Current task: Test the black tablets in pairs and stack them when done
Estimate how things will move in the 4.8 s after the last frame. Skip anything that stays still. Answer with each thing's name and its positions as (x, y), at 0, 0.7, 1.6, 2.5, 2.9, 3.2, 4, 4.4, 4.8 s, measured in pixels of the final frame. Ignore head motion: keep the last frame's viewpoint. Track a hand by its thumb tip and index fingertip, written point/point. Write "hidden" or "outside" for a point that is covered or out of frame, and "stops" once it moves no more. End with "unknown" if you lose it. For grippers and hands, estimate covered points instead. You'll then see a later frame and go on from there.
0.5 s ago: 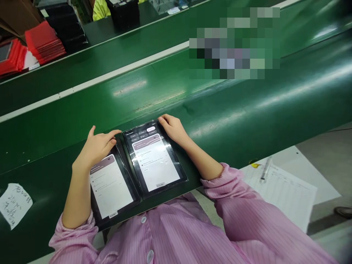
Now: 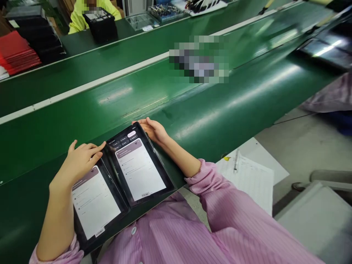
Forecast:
left hand: (101, 151)/(106, 144) (90, 158)/(93, 145) (94, 176)/(96, 147) (99, 180)/(107, 164) (100, 180)/(107, 163) (99, 181)/(105, 160) (101, 179)/(103, 149) (93, 176)/(89, 155) (93, 176)/(88, 156)
right hand: (145, 115)/(138, 124) (138, 132)/(133, 136) (141, 139)/(140, 119) (145, 146)/(148, 137) (145, 146)/(149, 139) (145, 146)/(148, 136) stops

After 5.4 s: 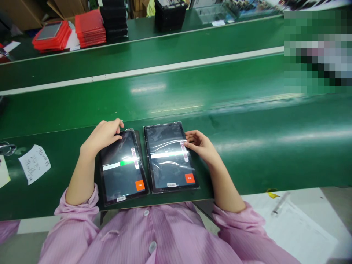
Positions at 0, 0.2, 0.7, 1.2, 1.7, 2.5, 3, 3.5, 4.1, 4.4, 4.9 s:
left hand: (123, 139)/(122, 130) (123, 146)/(125, 128) (123, 147)/(123, 134) (125, 146)/(123, 133) (126, 143)/(123, 133) (110, 190)/(103, 165) (127, 167)/(125, 145) (141, 147)/(137, 135) (142, 144)/(137, 131) (140, 141)/(136, 130) (127, 130)/(131, 130)
right hand: (182, 143)/(185, 135) (182, 143)/(185, 135) (182, 143)/(185, 135) (182, 143)/(185, 135) (182, 143)/(185, 134) (181, 143)/(185, 134) (162, 203)/(158, 186) (187, 128)/(184, 125) (182, 134)/(182, 130) (183, 133)/(183, 129) (184, 136)/(184, 141)

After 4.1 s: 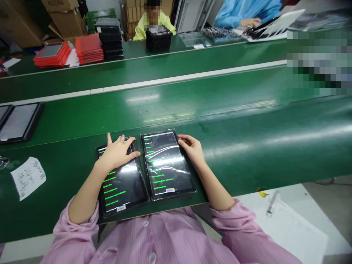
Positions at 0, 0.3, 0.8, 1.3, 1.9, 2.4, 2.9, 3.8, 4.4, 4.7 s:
black tablet: (122, 177) (122, 177) (121, 176) (119, 177) (118, 181) (117, 186) (111, 191) (140, 143) (134, 107) (134, 107)
black tablet: (167, 164) (167, 164) (165, 165) (164, 175) (105, 187) (113, 179) (108, 187) (134, 137) (133, 96) (133, 96)
left hand: (140, 151)/(134, 139) (138, 149)/(134, 139) (125, 138)/(128, 138) (104, 135)/(112, 132) (73, 153)/(92, 138) (72, 153)/(92, 139) (75, 159)/(95, 144) (139, 161)/(121, 130) (129, 129)/(128, 120) (99, 122)/(95, 118)
right hand: (177, 140)/(177, 137) (177, 140)/(177, 136) (178, 142)/(178, 147) (176, 150)/(176, 148) (123, 155)/(130, 152) (147, 138)/(140, 135) (151, 155)/(142, 144) (161, 151)/(169, 137) (155, 130)/(160, 129) (152, 136)/(156, 137)

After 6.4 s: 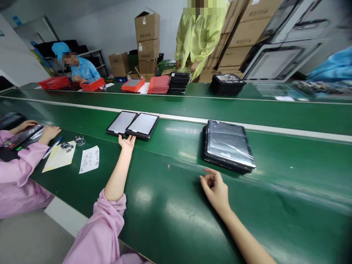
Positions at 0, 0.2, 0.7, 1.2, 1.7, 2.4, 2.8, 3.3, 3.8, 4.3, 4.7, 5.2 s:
black tablet: (122, 122) (122, 122) (128, 122) (144, 138) (164, 175) (156, 199) stops
black tablet: (143, 124) (143, 124) (148, 125) (167, 134) (194, 182) (204, 229) stops
left hand: (119, 135)/(123, 136) (123, 135)/(126, 134) (125, 134)/(129, 133) (152, 145)/(158, 142) (164, 216)/(170, 206) (142, 245)/(155, 244) (153, 220)/(146, 193) (147, 221)/(145, 201) (139, 223)/(134, 195) (141, 219)/(133, 191) (143, 212)/(134, 187) (176, 197)/(164, 181)
right hand: (201, 176)/(204, 171) (201, 176)/(205, 170) (202, 175)/(205, 169) (205, 173)/(208, 168) (236, 209)/(224, 201) outside/(223, 240) (207, 256)/(204, 245) (210, 261)/(204, 244) (198, 258)/(196, 233) (204, 253)/(204, 230) (197, 247)/(199, 223) (208, 209)/(210, 189)

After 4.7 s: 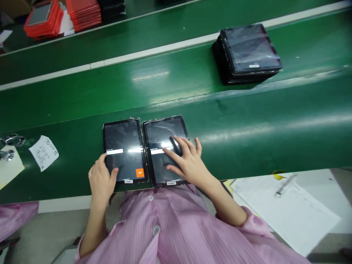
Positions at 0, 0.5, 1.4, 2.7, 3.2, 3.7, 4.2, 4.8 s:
left hand: (118, 168)/(106, 154) (140, 143)/(129, 135) (129, 137)/(126, 127) (139, 115)/(136, 120) (142, 128)/(144, 124) (139, 131)/(141, 124) (130, 122)/(133, 113) (126, 144)/(132, 119)
right hand: (165, 165)/(164, 150) (168, 137)/(168, 121) (183, 122)/(173, 123) (190, 114)/(177, 116) (186, 111)/(182, 120) (205, 105)/(183, 114) (188, 118)/(173, 124) (175, 149)/(176, 110)

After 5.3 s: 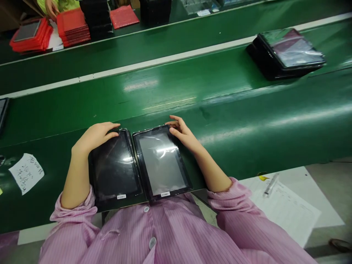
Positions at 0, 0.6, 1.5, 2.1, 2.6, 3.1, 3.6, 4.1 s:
left hand: (118, 133)/(120, 125) (123, 160)/(128, 127) (128, 158)/(131, 144) stops
right hand: (169, 129)/(168, 116) (169, 152)/(166, 119) (175, 144)/(176, 142) (175, 143)/(175, 138) stops

